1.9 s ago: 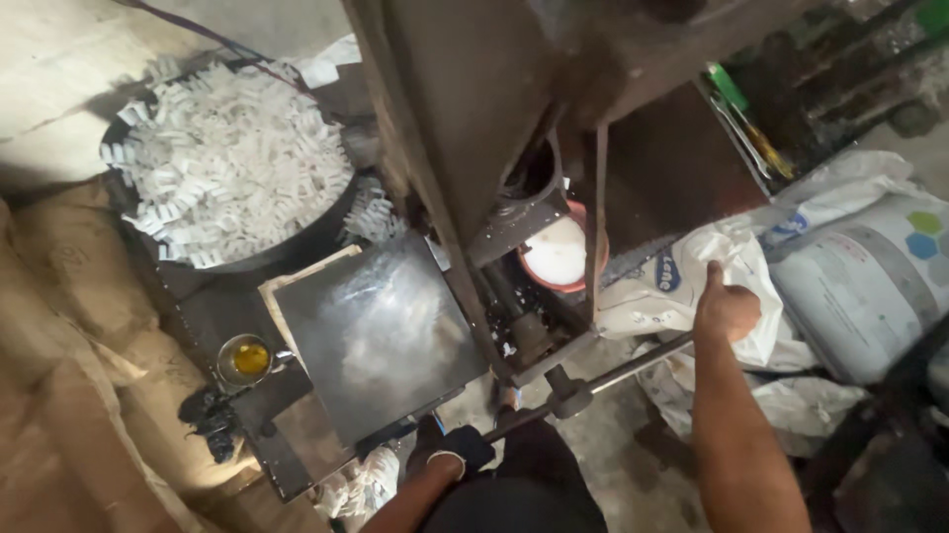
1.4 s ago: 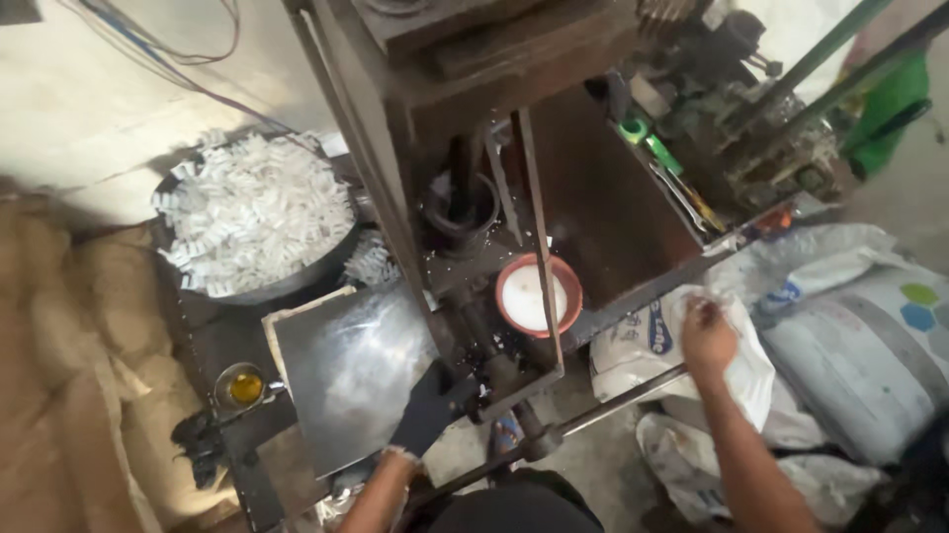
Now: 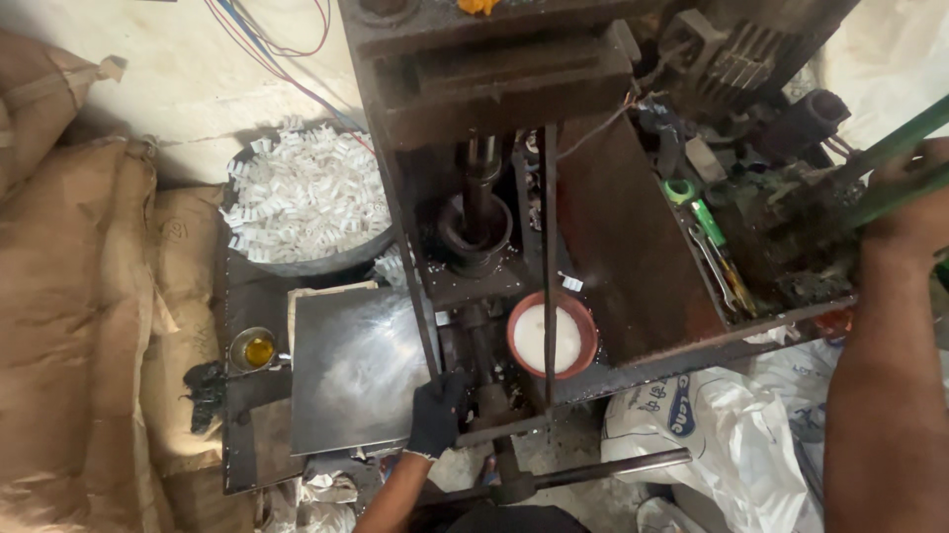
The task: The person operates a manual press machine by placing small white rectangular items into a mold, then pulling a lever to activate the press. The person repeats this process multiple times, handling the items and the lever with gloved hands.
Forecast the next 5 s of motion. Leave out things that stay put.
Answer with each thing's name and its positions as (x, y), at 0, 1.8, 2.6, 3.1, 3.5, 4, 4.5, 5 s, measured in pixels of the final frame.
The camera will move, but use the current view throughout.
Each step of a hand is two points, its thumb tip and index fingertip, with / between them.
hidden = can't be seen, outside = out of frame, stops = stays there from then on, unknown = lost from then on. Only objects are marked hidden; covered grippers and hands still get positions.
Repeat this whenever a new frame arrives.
steel T-bar screw handle: (515, 486) (508, 485) (536, 506) (530, 500) (529, 508) (531, 500) stops
steel mold block with pins: hidden hidden (444, 310) (444, 310) hidden hidden hidden (364, 335)
long green control lever: (890, 200) (869, 193) hidden hidden hidden hidden hidden hidden
left hand: (460, 374)/(470, 388) (428, 518)/(410, 510) (411, 515)/(399, 517) (438, 499)/(428, 501) (372, 409)/(382, 412) (419, 381)/(418, 370) (453, 315)/(446, 295) (367, 356)/(344, 330)
right hand: (908, 160)/(907, 167) (917, 250)/(921, 260) (713, 439)/(697, 456) outside (357, 498)/(373, 501) (484, 343)/(484, 352) (508, 302)/(500, 310) (483, 335)/(484, 332)

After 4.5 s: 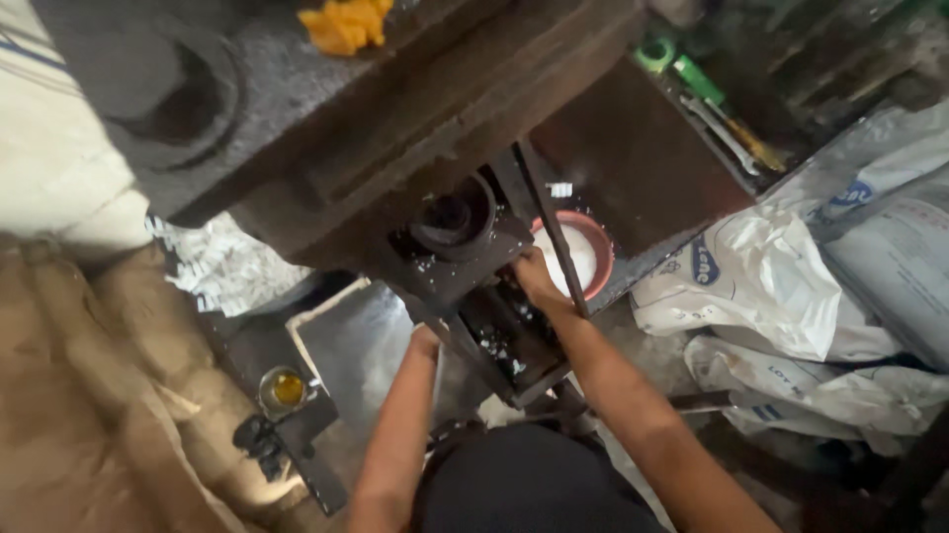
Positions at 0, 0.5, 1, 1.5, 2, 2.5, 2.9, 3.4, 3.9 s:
steel mold block with pins: hidden (377, 356) (351, 394) (370, 391) (366, 397) (366, 397) (371, 403) (376, 412) (406, 400)
flat steel mold plate: hidden (401, 364) (375, 401) (392, 399) (412, 413) hidden hidden hidden hidden
left hand: (453, 287)/(436, 269) (390, 374)/(354, 359) (354, 433)/(350, 423) (370, 437)/(371, 428) (425, 444)/(399, 417) (424, 336)/(415, 323) (434, 306)/(431, 300) (404, 439)/(360, 378) (387, 376)/(410, 372)
right hand: (504, 249)/(498, 260) (501, 307)/(500, 300) (386, 435)/(364, 394) (381, 428)/(401, 357) (405, 446)/(409, 383) (494, 358)/(498, 350) (497, 355)/(501, 347) (496, 363)/(499, 355) (508, 355)/(512, 348)

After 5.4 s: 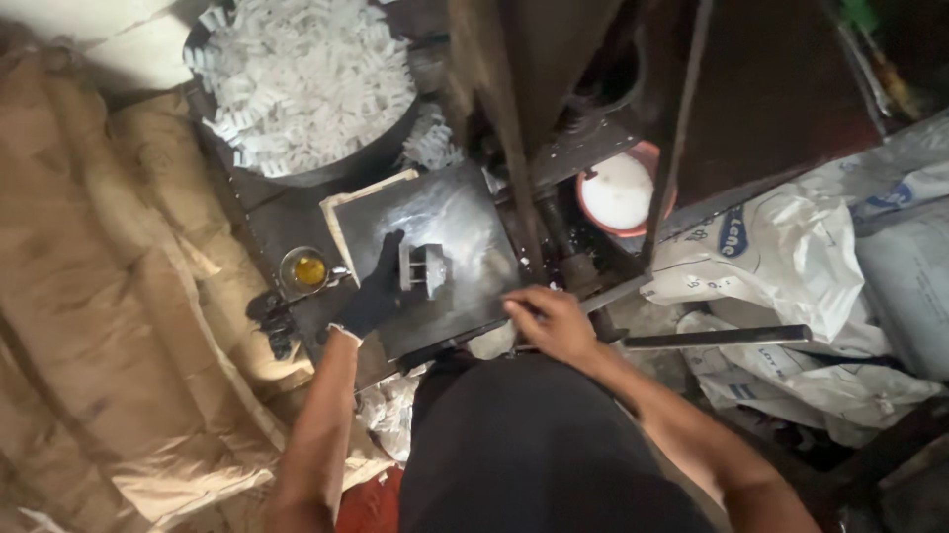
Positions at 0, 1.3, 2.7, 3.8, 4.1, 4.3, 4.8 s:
steel mold block with pins: (420, 268) (413, 277) (412, 272) (418, 269) (418, 269) (423, 264) (439, 247)
flat steel mold plate: hidden hidden hidden (477, 248) (463, 283) (456, 273) (447, 256)
left hand: (421, 289)/(401, 233) (379, 267)/(386, 262) (426, 295)/(397, 282) (478, 270)/(465, 254) (421, 315)/(405, 299) (403, 286)/(393, 267) (450, 274)/(414, 241)
right hand: (512, 303)/(511, 294) (487, 288)/(484, 290) (425, 266)/(408, 256) (559, 278)/(560, 272) (461, 293)/(475, 250) (444, 281)/(460, 250) (531, 288)/(528, 281)

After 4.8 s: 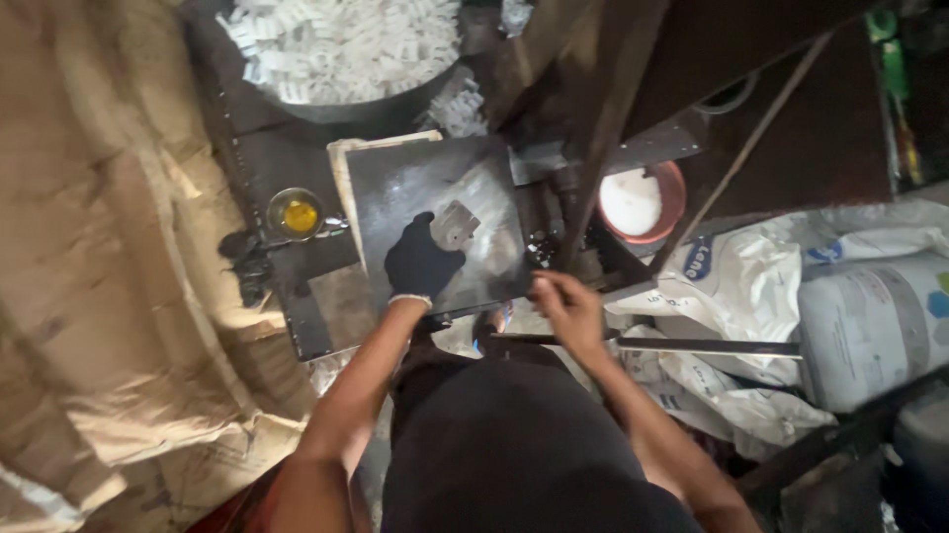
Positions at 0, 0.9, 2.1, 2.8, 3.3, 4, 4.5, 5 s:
steel mold block with pins: (452, 225) (532, 147) (546, 172) stops
left hand: (463, 254)/(430, 213) (535, 167)/(517, 143) (471, 339)/(470, 336) (518, 366)/(498, 357) (513, 363)/(496, 355) (588, 242)/(588, 244) (594, 247)/(591, 246) (595, 247)/(595, 247)
right hand: (542, 283)/(538, 276) (604, 236)/(609, 239) (574, 329)/(562, 322) (811, 279)/(791, 284) (760, 264)/(753, 283) outside outside outside

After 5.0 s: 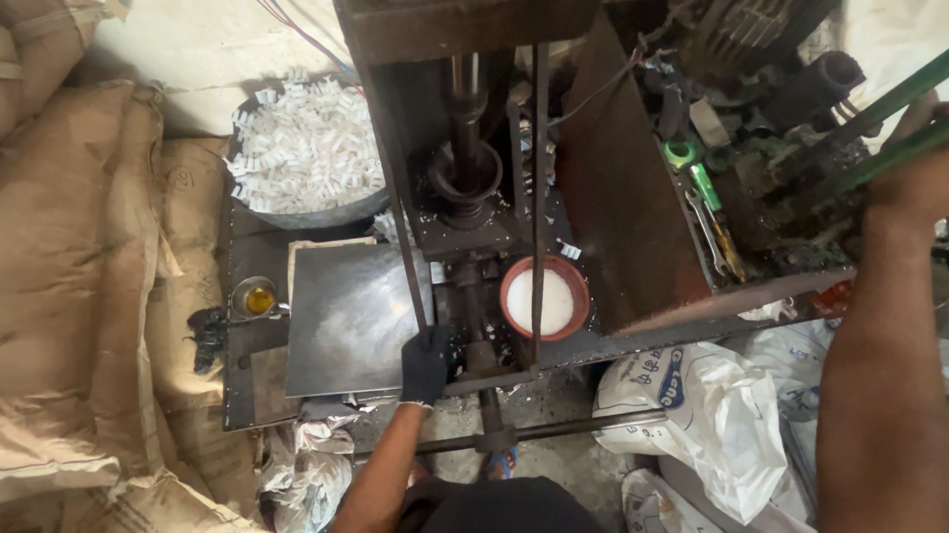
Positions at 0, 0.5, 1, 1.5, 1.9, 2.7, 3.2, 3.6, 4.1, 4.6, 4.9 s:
long green control lever: (884, 163) (868, 167) (901, 160) (902, 144) stops
small granule scoop: hidden hidden hidden hidden hidden hidden (533, 297) (559, 295) (582, 178) (532, 135) (538, 117)
right hand: (923, 117)/(908, 129) (912, 121)/(898, 133) (899, 122)/(902, 140) outside/(946, 215) outside/(940, 214) (709, 263)/(714, 254) (521, 296)/(530, 301) (564, 269)/(562, 284) (599, 139)/(590, 165) (564, 100)/(546, 104) (584, 92)/(568, 108)

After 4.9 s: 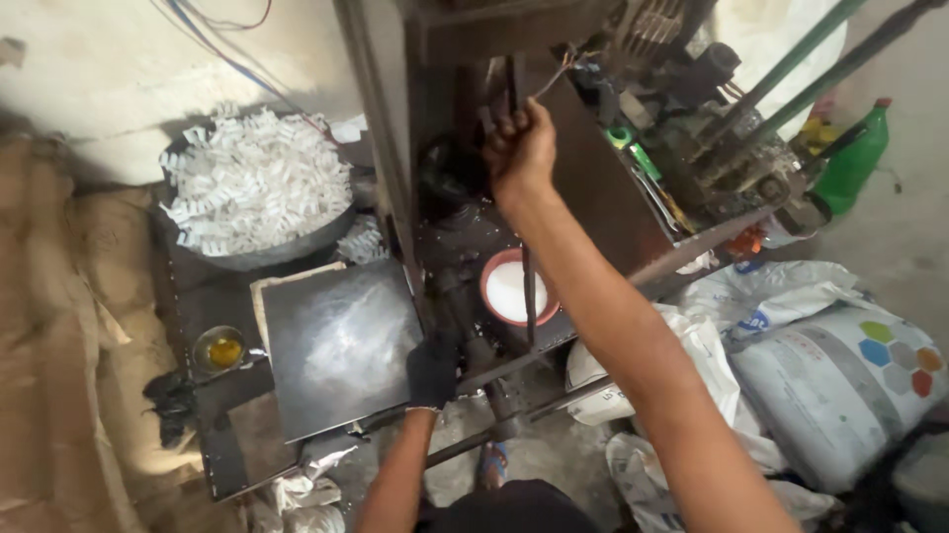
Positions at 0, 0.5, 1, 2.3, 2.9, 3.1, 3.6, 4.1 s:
steel mold block with pins: (409, 291) (409, 291) (409, 291) (409, 291) (378, 303) (367, 307) (336, 319) (334, 337)
flat steel mold plate: hidden hidden hidden hidden hidden hidden (345, 325) (342, 347)
small granule scoop: (500, 126) (551, 305) hidden hidden hidden hidden hidden hidden
left hand: (452, 338)/(452, 336) (444, 359)/(434, 357) (421, 473)/(406, 477) (357, 379)/(364, 381) (415, 283)/(399, 259) (411, 282)/(393, 257) (341, 330)/(308, 311) (305, 402)/(306, 395)
right hand: (538, 99)/(526, 115) (558, 313)/(552, 302) (653, 343)/(645, 360) (357, 470)/(369, 472) (470, 267)/(467, 268) (468, 274)/(469, 276) (433, 321)/(431, 319) (323, 370)/(357, 313)

